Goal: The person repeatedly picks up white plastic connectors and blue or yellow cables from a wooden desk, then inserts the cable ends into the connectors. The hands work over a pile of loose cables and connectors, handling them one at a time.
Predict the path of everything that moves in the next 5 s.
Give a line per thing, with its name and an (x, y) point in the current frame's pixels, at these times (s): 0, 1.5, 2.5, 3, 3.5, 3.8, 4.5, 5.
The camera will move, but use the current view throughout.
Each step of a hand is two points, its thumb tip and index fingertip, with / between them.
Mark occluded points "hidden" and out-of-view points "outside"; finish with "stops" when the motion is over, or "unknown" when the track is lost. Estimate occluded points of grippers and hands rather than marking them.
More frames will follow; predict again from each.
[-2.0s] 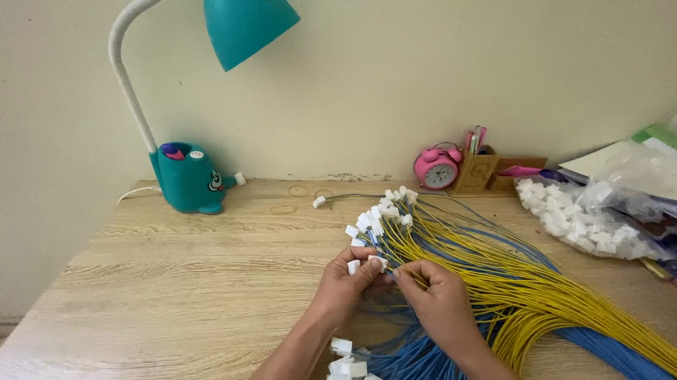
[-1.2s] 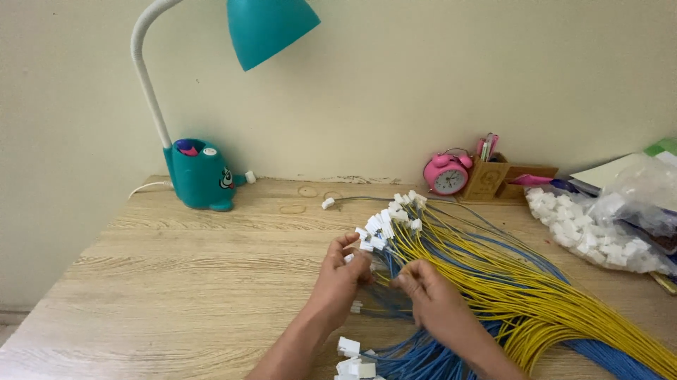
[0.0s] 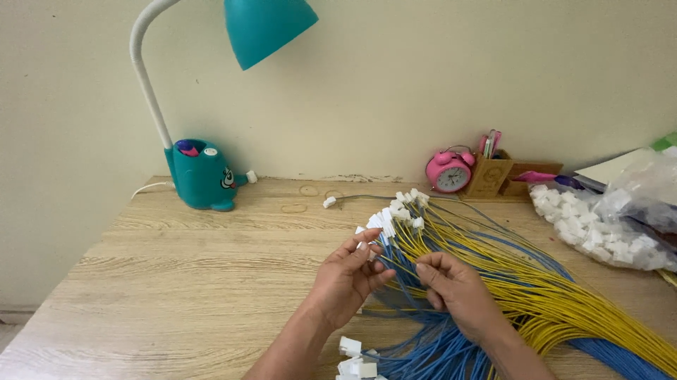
white connector with blue cable: (365, 249) (381, 263) (383, 265) (384, 265) (384, 265) (385, 266) (382, 266) (388, 264)
yellow cable: (402, 268) (406, 271) (418, 259) (415, 265) (411, 274) stops
left hand: (367, 246)/(379, 232) (376, 246)/(383, 254) (376, 245)/(388, 258) (378, 247)/(388, 257) (379, 248)/(388, 258) (380, 249)/(386, 259) (381, 252)/(377, 257) (381, 256)/(389, 249)
right hand: (419, 266)/(415, 269) (416, 273)/(421, 288) (429, 262)/(424, 268) (426, 273)/(422, 280) (426, 283)/(427, 284) (427, 281)/(427, 282) (415, 282)/(421, 287) (419, 280)/(427, 289)

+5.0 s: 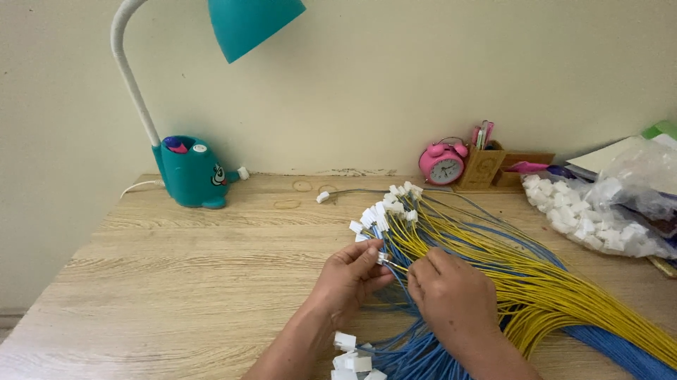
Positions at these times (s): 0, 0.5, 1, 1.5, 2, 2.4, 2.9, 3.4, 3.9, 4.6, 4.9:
white connector with blue cable: (382, 258) (389, 263) (387, 262) (386, 264) (382, 259) (365, 245) (363, 247) hidden hidden hidden hidden
white connector with blue cable: hidden hidden hidden hidden hidden hidden hidden hidden (361, 338) (386, 273) (388, 264)
white connector with blue cable: (345, 341) (345, 341) (345, 341) (345, 341) (345, 341) (345, 341) (345, 341) (345, 341) (343, 325) (365, 264) (368, 257)
yellow cable: (402, 268) (399, 269) (396, 268) (394, 271) (392, 265) (389, 264) hidden hidden hidden hidden hidden
left hand: (375, 250)/(383, 243) (385, 257)/(386, 251) (381, 254)/(382, 250) (381, 257)/(381, 252) (379, 253)/(380, 247) (358, 244)/(359, 242) (357, 240)/(362, 239) (366, 246)/(371, 245) (365, 248)/(368, 246) (353, 234)/(368, 230) (373, 250)/(377, 239)
right hand: (412, 273)/(420, 282) (408, 274)/(414, 281) (403, 273)/(409, 281) (401, 275)/(407, 284) (397, 272)/(401, 273) (384, 318)/(381, 317) (389, 340)/(391, 340) (389, 343)/(394, 343) (390, 336)/(396, 340) (402, 296)/(403, 302) (403, 289)/(404, 296)

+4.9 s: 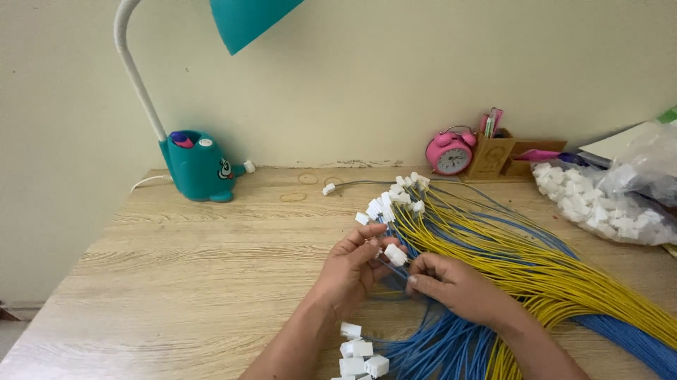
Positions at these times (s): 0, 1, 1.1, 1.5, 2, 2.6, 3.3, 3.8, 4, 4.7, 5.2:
white connector with blue cable: (374, 247) (372, 262) (371, 264) (370, 270) stops
left hand: (380, 241)/(384, 229) (387, 242)/(391, 238) stops
right hand: (410, 279)/(411, 286) (405, 269)/(405, 275) (403, 270)/(404, 279) (406, 271)/(401, 279) (405, 272)/(400, 279) (406, 271)/(401, 278) (408, 274)/(402, 276) outside outside outside outside

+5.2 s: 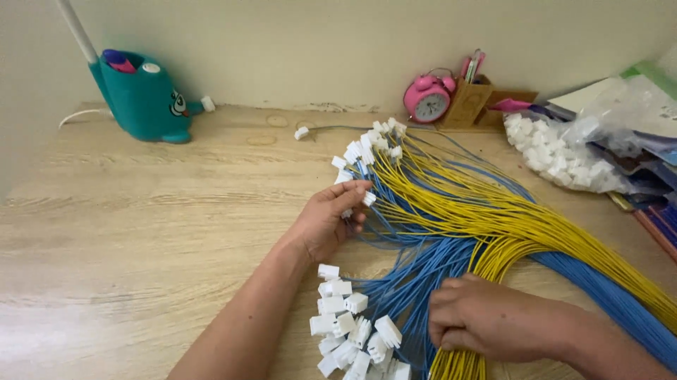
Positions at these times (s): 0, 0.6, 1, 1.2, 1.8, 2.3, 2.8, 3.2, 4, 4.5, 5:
yellow cable: hidden (414, 212) (396, 198) (394, 200) (385, 205) (396, 194) (392, 210) (390, 210) stops
right hand: (436, 350)/(445, 350) (427, 216)/(421, 218) (406, 197)/(405, 207) (405, 199)/(401, 212) (392, 208)/(394, 221) (407, 199)/(402, 202) (402, 209)/(410, 219) (401, 211)/(405, 219) (400, 213)/(403, 219) (398, 216)/(403, 223) (399, 219)/(403, 224)

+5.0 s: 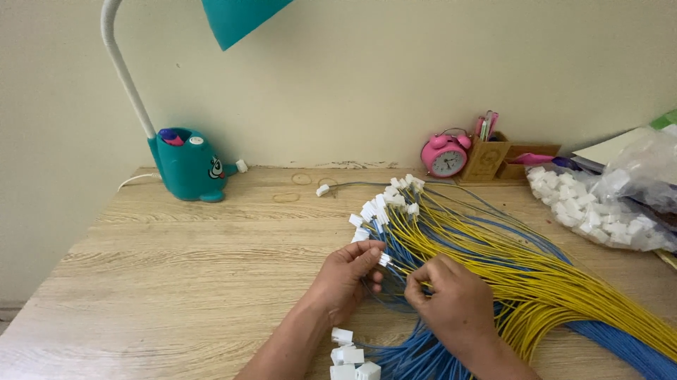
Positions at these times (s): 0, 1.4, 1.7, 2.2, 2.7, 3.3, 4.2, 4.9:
white connector with blue cable: (384, 260) (390, 263) (390, 264) (390, 265) (393, 269) (403, 244) hidden hidden
white connector with blue cable: hidden hidden hidden hidden hidden (362, 267) (378, 246) (378, 241)
yellow cable: (403, 272) (401, 270) (400, 271) (399, 273) (400, 276) (418, 255) hidden hidden
left hand: (380, 252)/(383, 248) (385, 257)/(389, 251) (384, 257)/(387, 252) (385, 259)/(387, 255) (388, 262)/(388, 257) (366, 243)/(379, 234) (367, 242)/(368, 224) (375, 241)/(382, 234)
right hand: (416, 279)/(420, 285) (411, 275)/(414, 281) (406, 277)/(411, 280) (404, 279)/(410, 282) (402, 279)/(408, 281) (419, 260)/(420, 262) (398, 279)/(402, 288) (399, 277)/(405, 284)

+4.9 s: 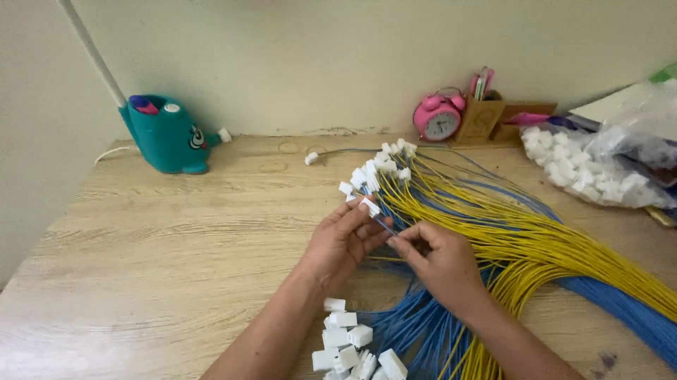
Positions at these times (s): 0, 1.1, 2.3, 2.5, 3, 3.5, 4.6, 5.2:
white connector with blue cable: (369, 207) (371, 207) (373, 210) (375, 211) (375, 211) (379, 212) stops
yellow cable: hidden hidden (448, 246) (422, 214) (426, 205) (414, 222) (410, 223) (408, 226)
left hand: (366, 207)/(373, 199) (368, 205)/(376, 198) (373, 207)/(379, 206) (375, 209)/(379, 207) (374, 209)/(376, 205) (375, 211)/(384, 203) stops
right hand: (391, 242)/(398, 248) (499, 342)/(462, 316) (452, 232)/(445, 231) (422, 216)/(420, 221) (429, 210)/(424, 216) (425, 224)/(419, 226) (420, 231)/(424, 232) (417, 233)/(421, 235)

